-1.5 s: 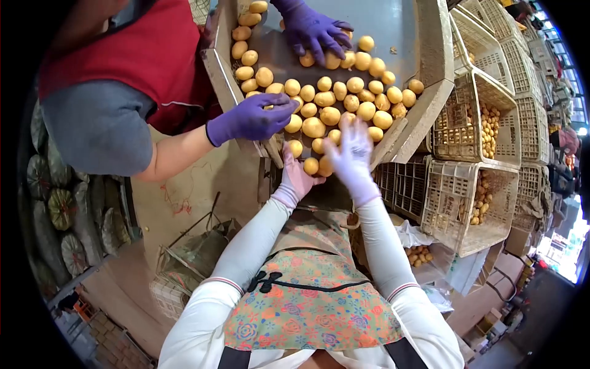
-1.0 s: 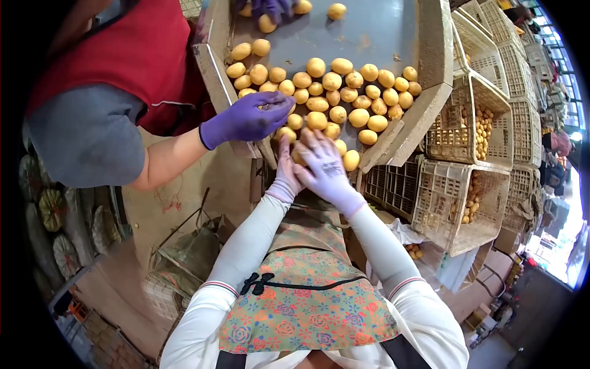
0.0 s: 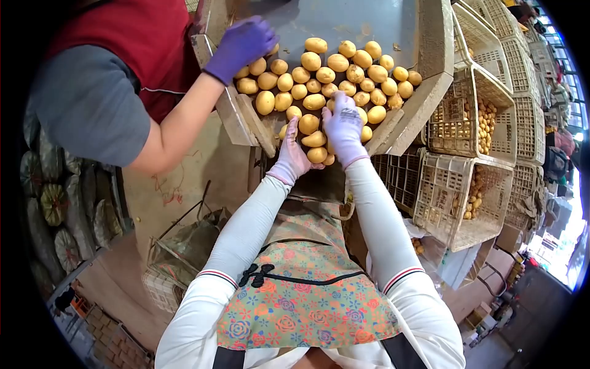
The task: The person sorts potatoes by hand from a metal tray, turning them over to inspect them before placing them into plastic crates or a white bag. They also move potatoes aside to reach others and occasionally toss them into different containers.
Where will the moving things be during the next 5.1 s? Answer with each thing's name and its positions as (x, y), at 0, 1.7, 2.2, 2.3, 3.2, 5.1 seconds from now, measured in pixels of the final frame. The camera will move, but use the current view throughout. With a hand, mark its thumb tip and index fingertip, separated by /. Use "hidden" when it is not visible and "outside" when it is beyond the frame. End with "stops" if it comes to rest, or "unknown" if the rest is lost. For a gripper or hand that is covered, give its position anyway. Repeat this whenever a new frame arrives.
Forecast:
left hand: (289, 116)/(317, 123) (291, 123)/(312, 119) (282, 122)/(309, 121) (286, 122)/(311, 120) (290, 122)/(311, 123) (304, 144)/(310, 130)
right hand: (324, 112)/(336, 97) (316, 149)/(322, 123) (320, 128)/(325, 102) (317, 136)/(322, 111) (431, 112)/(448, 98) (292, 133)/(286, 112)

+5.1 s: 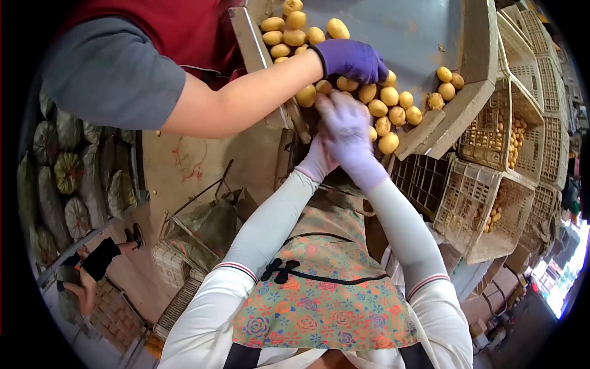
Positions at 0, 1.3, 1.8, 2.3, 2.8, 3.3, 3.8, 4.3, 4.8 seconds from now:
oval yellow potato: hidden hidden hidden hidden (392, 142) (385, 143) (390, 177) (424, 274) hidden
left hand: (341, 133)/(348, 120) (328, 120)/(346, 120) (325, 105)/(353, 109) (327, 111)/(353, 113) (334, 110)/(355, 111) (333, 107)/(356, 112) (336, 108)/(356, 114) (343, 111)/(357, 115) (317, 107)/(349, 113)
right hand: (331, 120)/(327, 97) (355, 149)/(369, 119) (348, 112)/(368, 83) (342, 135)/(352, 108) (351, 153)/(362, 128) (369, 149)/(401, 138) (415, 176)/(395, 157) (431, 239)/(432, 230) (342, 133)/(355, 103)

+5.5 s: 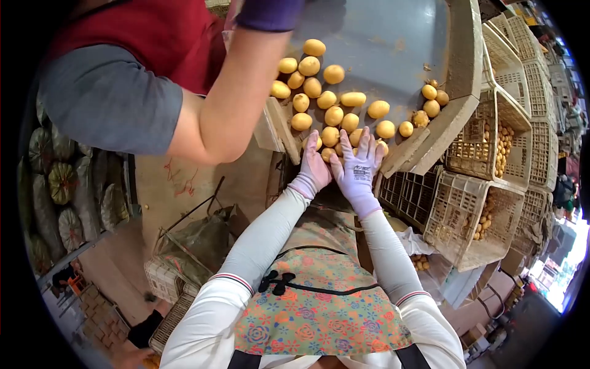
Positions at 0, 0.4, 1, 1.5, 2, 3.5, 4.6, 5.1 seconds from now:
left hand: (314, 133)/(336, 131) (309, 139)/(332, 136) (320, 132)/(340, 134) (320, 128)/(345, 136) (322, 128)/(341, 136) (315, 122)/(346, 137) (324, 123)/(346, 132) (324, 118)/(347, 127)
right hand: (334, 156)/(344, 132) (336, 157)/(345, 134) (334, 136)/(345, 111) (328, 147)/(338, 118) (333, 140)/(342, 114) (334, 140)/(342, 114) (337, 145)/(349, 118) (334, 148)/(353, 122)

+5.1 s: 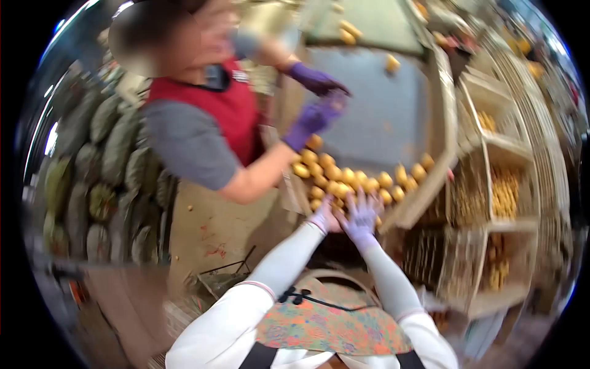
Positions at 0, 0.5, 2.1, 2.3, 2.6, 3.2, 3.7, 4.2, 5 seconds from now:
right hand: (338, 212)/(351, 192) (334, 215)/(340, 193) (329, 215)/(330, 204) (334, 215)/(336, 192) (334, 214)/(339, 194) (333, 214)/(342, 193) (340, 212)/(337, 196) (344, 203)/(351, 184) (334, 218)/(339, 197)

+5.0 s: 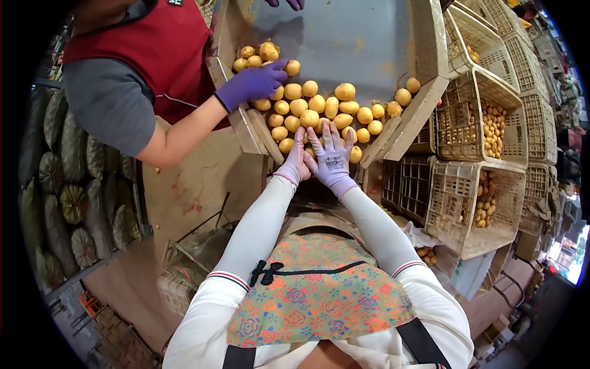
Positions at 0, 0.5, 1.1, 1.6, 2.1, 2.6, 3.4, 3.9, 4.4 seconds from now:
left hand: (294, 132)/(315, 132) (300, 129)/(316, 128) (309, 126)/(323, 140) (303, 125)/(318, 140) (298, 142)/(317, 144) (322, 172)/(329, 153) (329, 162)/(334, 149) (326, 165)/(328, 151) (326, 161)/(324, 141)

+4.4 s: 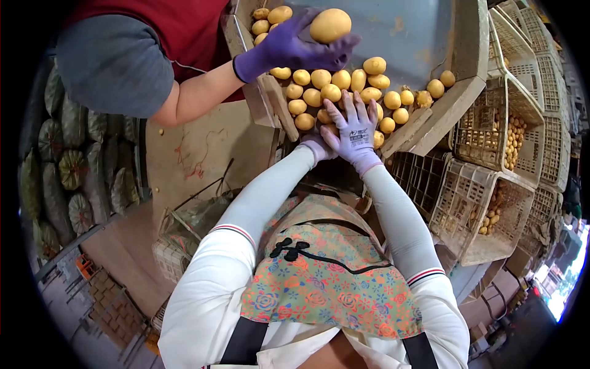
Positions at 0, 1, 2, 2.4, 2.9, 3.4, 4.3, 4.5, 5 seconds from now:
large round yellow potato: (330, 26) (330, 26) (330, 26) (374, 128) (348, 179) (359, 185) (360, 186) (358, 185) (363, 195)
left hand: (344, 142)/(343, 120) (340, 141)/(341, 131) (324, 99)/(346, 106) (333, 102)/(356, 106) (329, 94)/(350, 106) stops
right hand: (325, 128)/(326, 100) (324, 129)/(326, 100) (339, 85)/(368, 47) (378, 131)/(362, 91) (361, 192)/(356, 143) (380, 193)/(369, 158) (407, 155)/(363, 162) (390, 173)/(365, 160) (414, 161)/(367, 178)

